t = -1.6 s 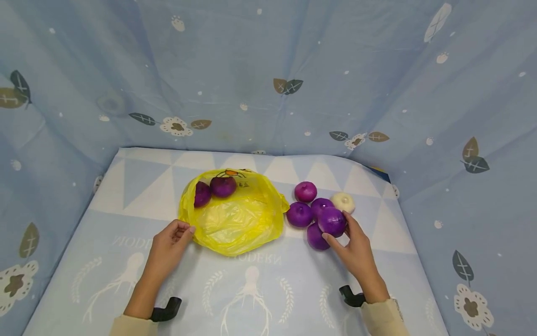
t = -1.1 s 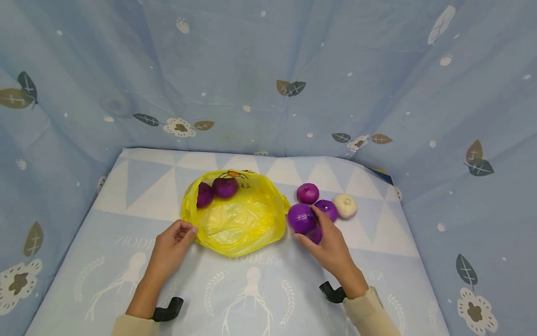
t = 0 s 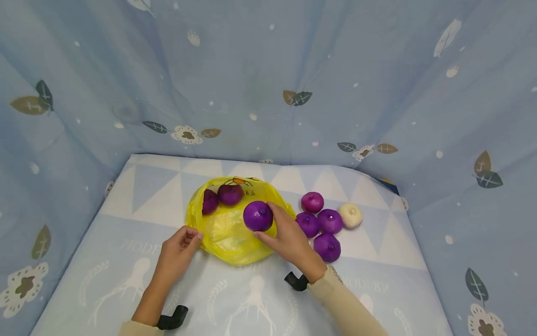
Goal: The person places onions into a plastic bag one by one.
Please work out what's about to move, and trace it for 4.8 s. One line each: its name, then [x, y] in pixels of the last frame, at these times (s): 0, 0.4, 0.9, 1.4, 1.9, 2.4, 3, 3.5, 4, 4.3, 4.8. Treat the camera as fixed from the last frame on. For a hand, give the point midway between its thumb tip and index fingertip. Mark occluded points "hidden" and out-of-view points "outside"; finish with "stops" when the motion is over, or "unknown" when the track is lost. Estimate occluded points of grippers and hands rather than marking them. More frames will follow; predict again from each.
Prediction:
purple onion: [258, 217] [254, 212] [253, 204] [253, 197] stops
right hand: [259, 218] [255, 213] [252, 206] [254, 197] [253, 196] [255, 195] [257, 198] [260, 199] [257, 202] [254, 209] [262, 221]

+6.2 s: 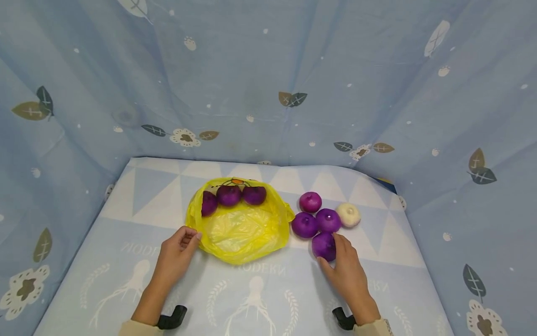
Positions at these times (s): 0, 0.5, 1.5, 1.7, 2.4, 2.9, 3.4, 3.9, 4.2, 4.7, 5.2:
purple onion: [324, 246] [324, 247] [325, 246] [325, 247] [326, 248] [325, 250] [318, 250] [300, 242] [276, 235] [238, 225] [218, 223]
right hand: [325, 247] [324, 248] [326, 247] [327, 247] [326, 249] [325, 250] [317, 250] [299, 244] [274, 237] [236, 226] [216, 223]

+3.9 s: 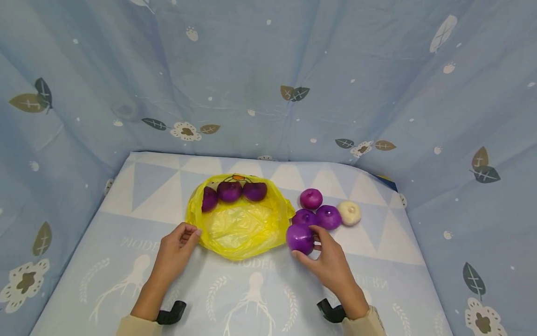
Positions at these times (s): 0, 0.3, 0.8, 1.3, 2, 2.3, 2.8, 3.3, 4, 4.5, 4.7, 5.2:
purple onion: [300, 239] [277, 232] [239, 221] [218, 219] [212, 220] stops
right hand: [299, 240] [275, 234] [237, 222] [217, 219] [210, 221] [210, 221] [210, 222] [213, 219] [214, 225] [215, 226] [217, 225] [226, 226]

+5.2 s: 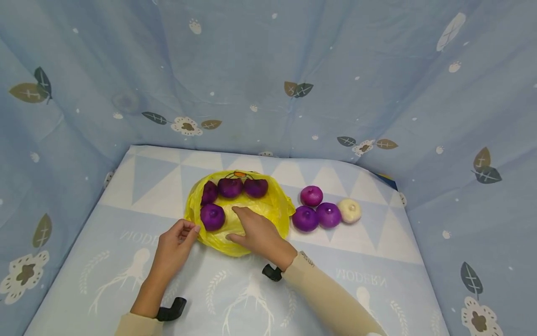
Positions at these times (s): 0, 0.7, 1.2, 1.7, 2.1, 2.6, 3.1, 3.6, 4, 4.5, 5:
purple onion: [305, 218] [305, 218] [305, 218] [304, 218] [304, 218] [304, 219] [305, 220] [308, 217] [296, 213] [276, 212] [255, 208]
right hand: [227, 222] [280, 223] [304, 219] [302, 217] [302, 218] [302, 220] [303, 220] [307, 219] [294, 215] [274, 215] [253, 210]

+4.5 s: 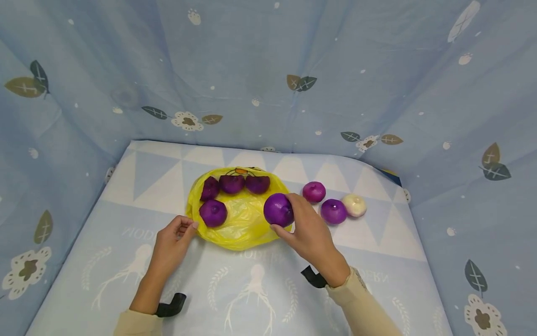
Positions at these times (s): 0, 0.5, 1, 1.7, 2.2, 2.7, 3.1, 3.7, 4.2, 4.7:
purple onion: [279, 210] [257, 206] [246, 201] [241, 204] stops
right hand: [276, 212] [255, 207] [245, 203] [240, 205] [235, 205] [234, 204] [235, 204] [239, 207] [269, 212] [323, 195]

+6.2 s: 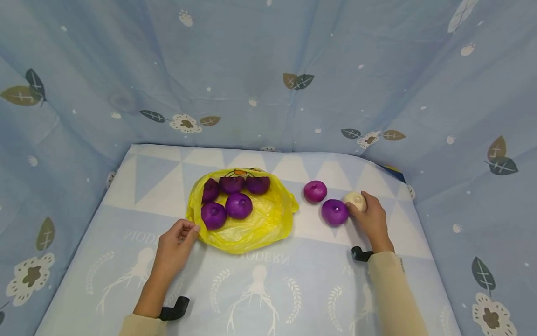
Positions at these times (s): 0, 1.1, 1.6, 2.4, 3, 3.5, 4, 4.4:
white onion: [355, 203] [356, 206] [357, 209] [360, 225] [357, 226] [334, 221] [298, 222] [274, 218]
right hand: [355, 198] [356, 203] [357, 206] [361, 221] [357, 224] [331, 221] [295, 221] [272, 216]

